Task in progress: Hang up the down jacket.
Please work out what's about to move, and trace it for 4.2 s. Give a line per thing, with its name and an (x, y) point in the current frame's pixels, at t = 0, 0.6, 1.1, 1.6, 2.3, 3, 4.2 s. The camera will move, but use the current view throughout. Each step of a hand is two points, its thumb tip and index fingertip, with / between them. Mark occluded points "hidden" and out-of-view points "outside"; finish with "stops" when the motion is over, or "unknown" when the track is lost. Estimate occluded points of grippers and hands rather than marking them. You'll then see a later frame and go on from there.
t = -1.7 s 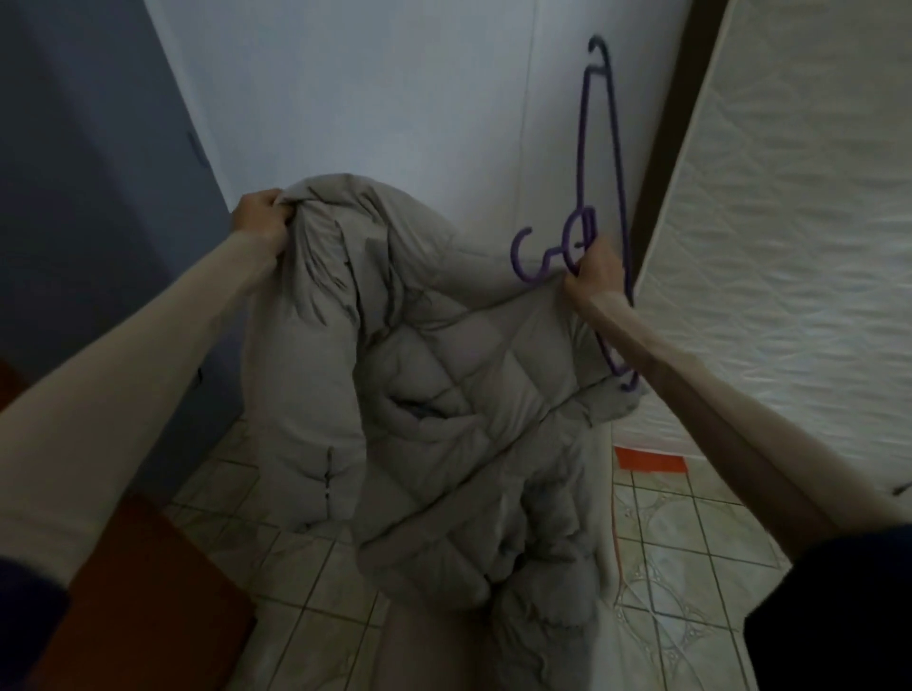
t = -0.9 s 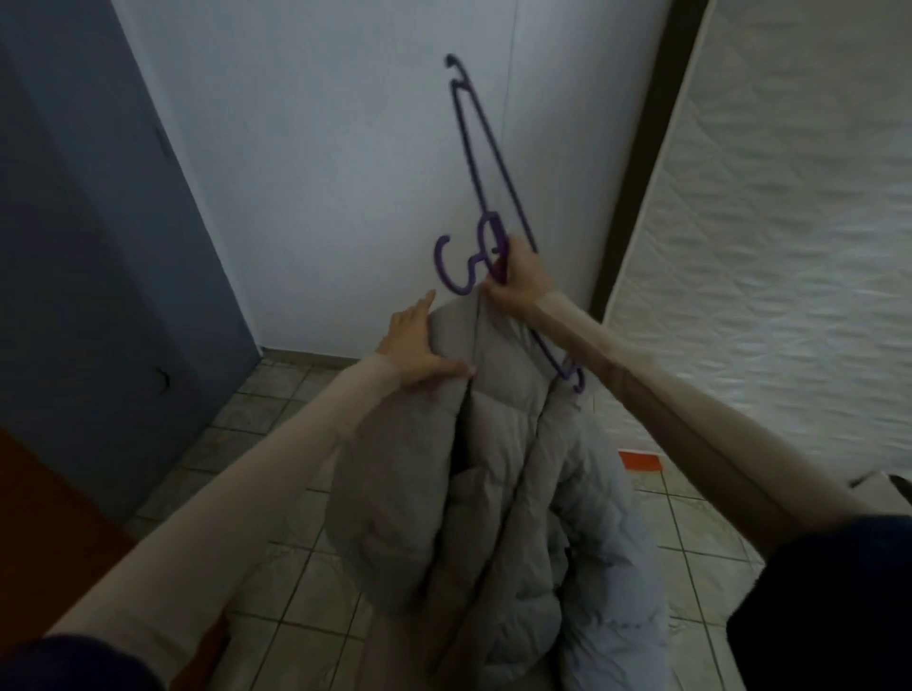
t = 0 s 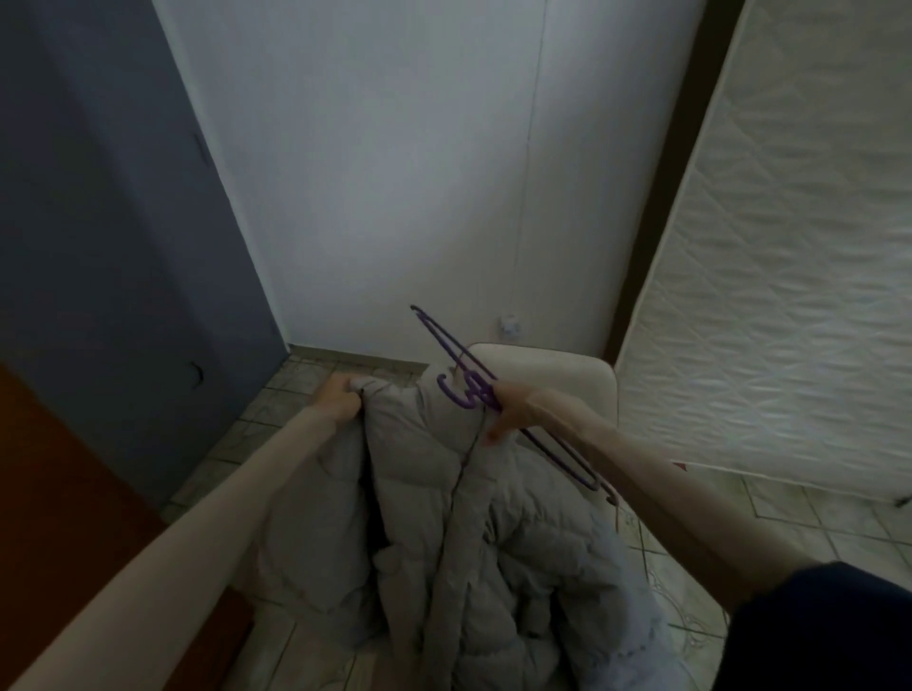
light grey down jacket: (459, 541) (468, 518) (470, 523) (471, 503) (466, 439) (420, 475) (413, 487)
purple plastic hanger: (483, 390) (498, 359) (482, 385) (504, 282) (589, 33) (480, 327) (478, 362)
left hand: (350, 404)/(362, 405) (415, 346)/(406, 365) (419, 382)/(393, 390) (412, 333)/(429, 341) (465, 205)/(469, 217) (390, 286)/(395, 285) (362, 271)/(393, 302)
right hand: (485, 439)/(489, 404) (495, 392)/(485, 356) (480, 431)/(470, 393) (490, 291)/(490, 302) (574, 25)/(564, 44) (472, 332)/(464, 322) (485, 361)/(473, 362)

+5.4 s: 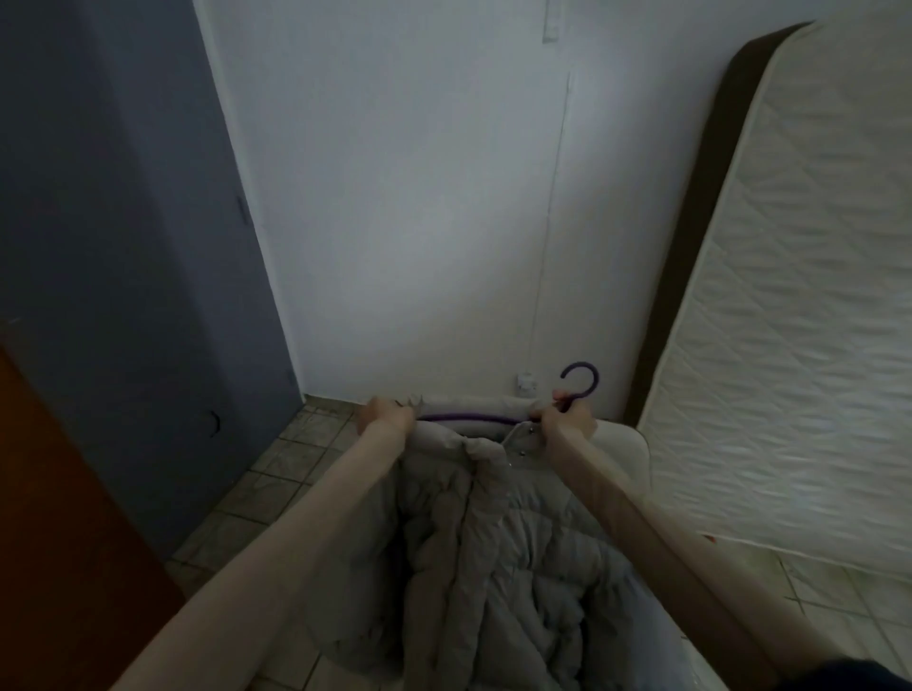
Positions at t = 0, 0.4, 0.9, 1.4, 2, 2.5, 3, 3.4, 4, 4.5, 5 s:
light grey down jacket: (477, 563) (500, 564) (512, 544) (530, 487) (533, 473) (536, 483) (528, 491) stops
purple plastic hanger: (549, 420) (508, 396) (530, 368) (545, 323) (553, 351) (563, 370) stops
left hand: (410, 405)/(397, 413) (452, 383)/(443, 384) (458, 363)/(469, 337) (513, 319)/(488, 286) (547, 365)/(508, 348) (549, 410)/(528, 396) (519, 402)/(516, 404) (512, 403)/(513, 402) (537, 417)/(522, 422) (523, 446)/(524, 425) (531, 433)/(523, 401)
right hand: (546, 407)/(554, 405) (488, 390)/(509, 383) (523, 345)/(539, 342) (539, 296)/(557, 291) (557, 328)/(564, 339) (563, 376)/(579, 355) (550, 402)/(552, 404) (540, 428)/(545, 429) (550, 425)/(550, 431) (539, 414)/(544, 430) (539, 414)/(541, 434)

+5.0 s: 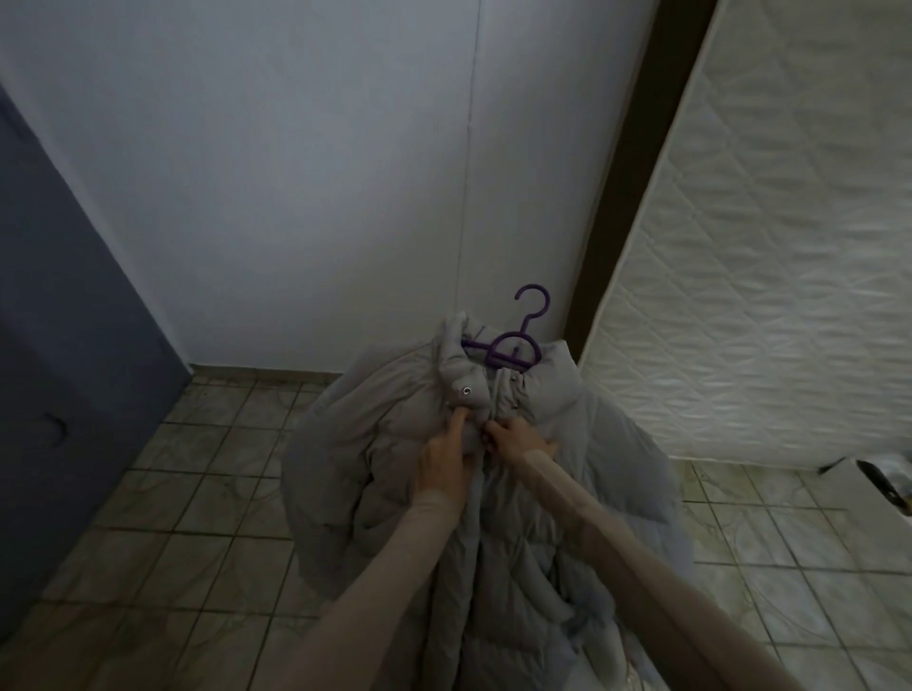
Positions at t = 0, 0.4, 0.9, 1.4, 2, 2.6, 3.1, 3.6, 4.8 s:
light grey down jacket: (475, 527) (475, 525) (474, 524) (475, 523) (475, 521) (481, 521) (484, 515) stops
left hand: (478, 448)/(463, 403) (467, 448)/(451, 396) (470, 454)/(458, 401) (473, 410)/(485, 385) (482, 414)/(481, 420) (480, 417)/(492, 397) (518, 425)/(525, 424) (511, 418)/(504, 414) (501, 445)/(507, 415)
right hand: (486, 417)/(489, 438) (493, 415)/(486, 427) (499, 371)/(490, 385) (522, 411)/(525, 398) (521, 411)/(522, 396) (520, 403)/(527, 387) (521, 405)/(517, 395) (523, 410)/(525, 409) (523, 409)/(524, 412)

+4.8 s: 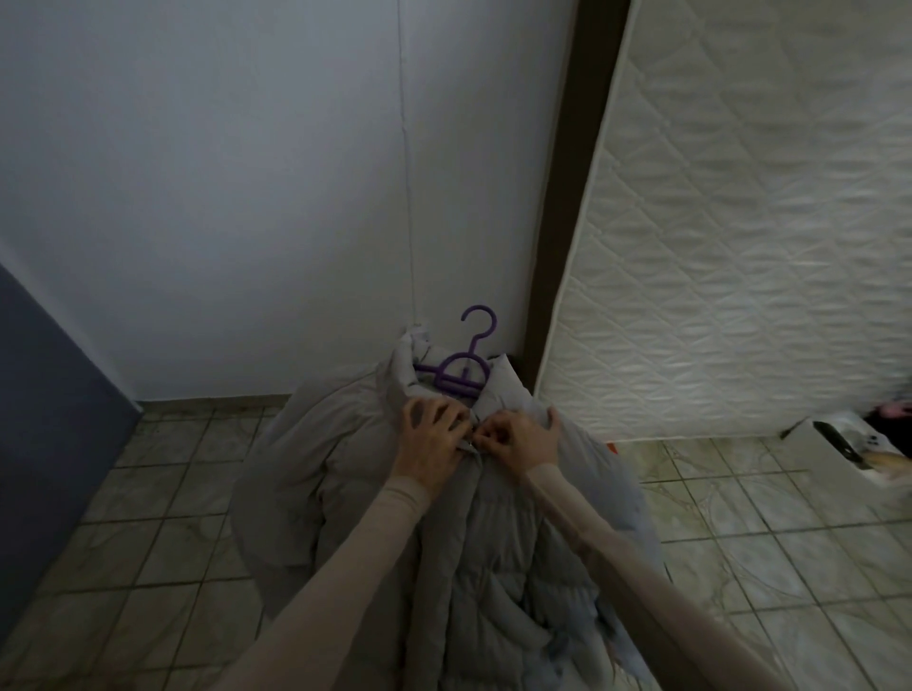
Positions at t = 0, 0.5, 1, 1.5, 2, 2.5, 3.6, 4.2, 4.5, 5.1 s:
left hand: (458, 466)/(461, 435) (461, 451)/(467, 433) (437, 434)/(443, 407) (446, 433)/(446, 407) (461, 429)/(457, 413) (463, 429)/(457, 420) (470, 418)/(457, 419) (467, 417)/(450, 410) (498, 408)/(483, 391) (498, 390)/(488, 374)
right hand: (477, 426)/(479, 428) (476, 428)/(478, 429) (481, 407)/(478, 386) (466, 413)/(465, 398) (470, 406)/(475, 397) (472, 411)/(474, 408) (473, 408)/(475, 405) (482, 418)/(478, 400) (547, 441)/(565, 408) (564, 462)/(580, 447)

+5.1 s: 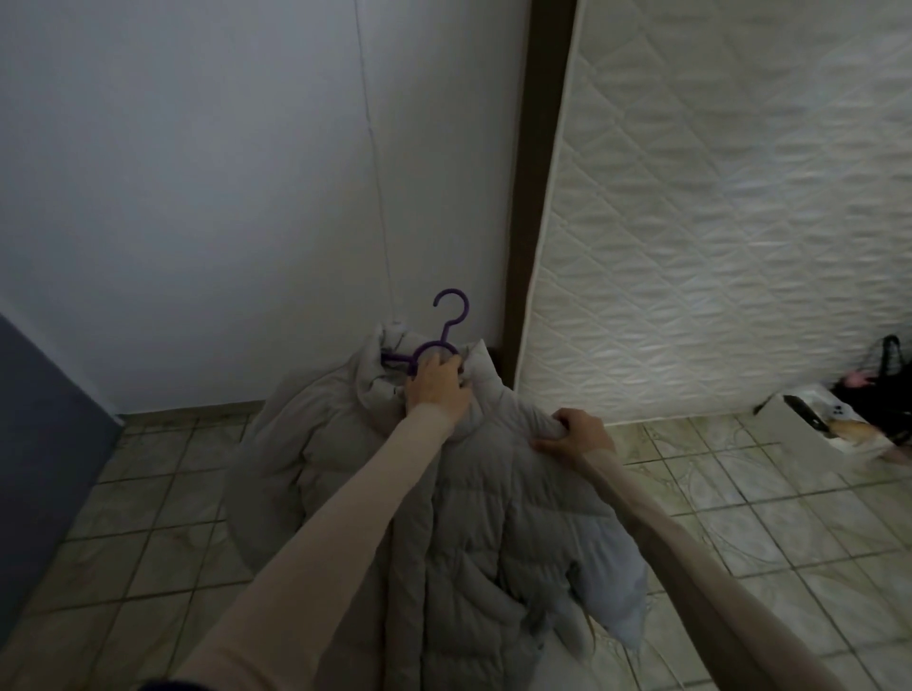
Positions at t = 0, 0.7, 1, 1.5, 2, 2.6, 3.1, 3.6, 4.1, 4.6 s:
light grey down jacket: (430, 524) (421, 533) (397, 525) (373, 512) (377, 512) (368, 493) (324, 529) (272, 624) outside hidden
purple plastic hanger: (436, 360) (401, 365) (355, 338) (304, 297) (303, 279) (298, 217) (156, 262) outside outside hidden
left hand: (465, 376)/(455, 361) (453, 387)/(438, 346) (405, 356)/(388, 307) (379, 321)/(353, 274) (196, 385)/(144, 350) outside (102, 398)/outside outside unknown
right hand: (531, 440)/(547, 426) (523, 429)/(528, 425) (474, 396)/(488, 356) (399, 317)/(427, 313) (394, 283)/(425, 284) (408, 210)/(435, 216) (284, 227)/(329, 227) (167, 213)/(228, 208) unknown

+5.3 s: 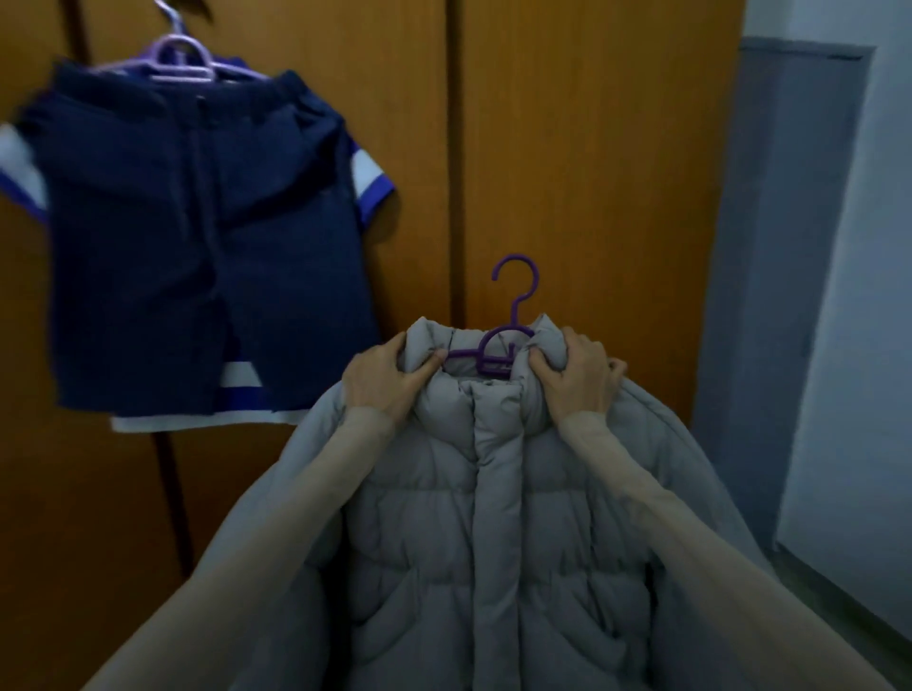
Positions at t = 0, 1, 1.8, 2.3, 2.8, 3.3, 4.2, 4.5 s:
light grey down jacket: (496, 534) (170, 232) (158, 188) (147, 213) (155, 280) stops
purple plastic hanger: (504, 350) (171, 72) (174, 32) (168, 52) (162, 52) (162, 52) hidden hidden
left hand: (446, 348)/(416, 334) (109, 82)/(84, 104) (115, 36)/(99, 58) (104, 57)/(77, 53) (192, 260)/(148, 208) (184, 399)/(170, 338) (87, 362)/(81, 346) (93, 364)/(68, 334)
right hand: (536, 344)/(558, 336) (204, 63)/(237, 73) (198, 20)/(230, 17) (201, 49)/(236, 41) (242, 243)/(256, 207) (278, 348)/(278, 301) (292, 378)/(321, 330) (276, 412)/(323, 346)

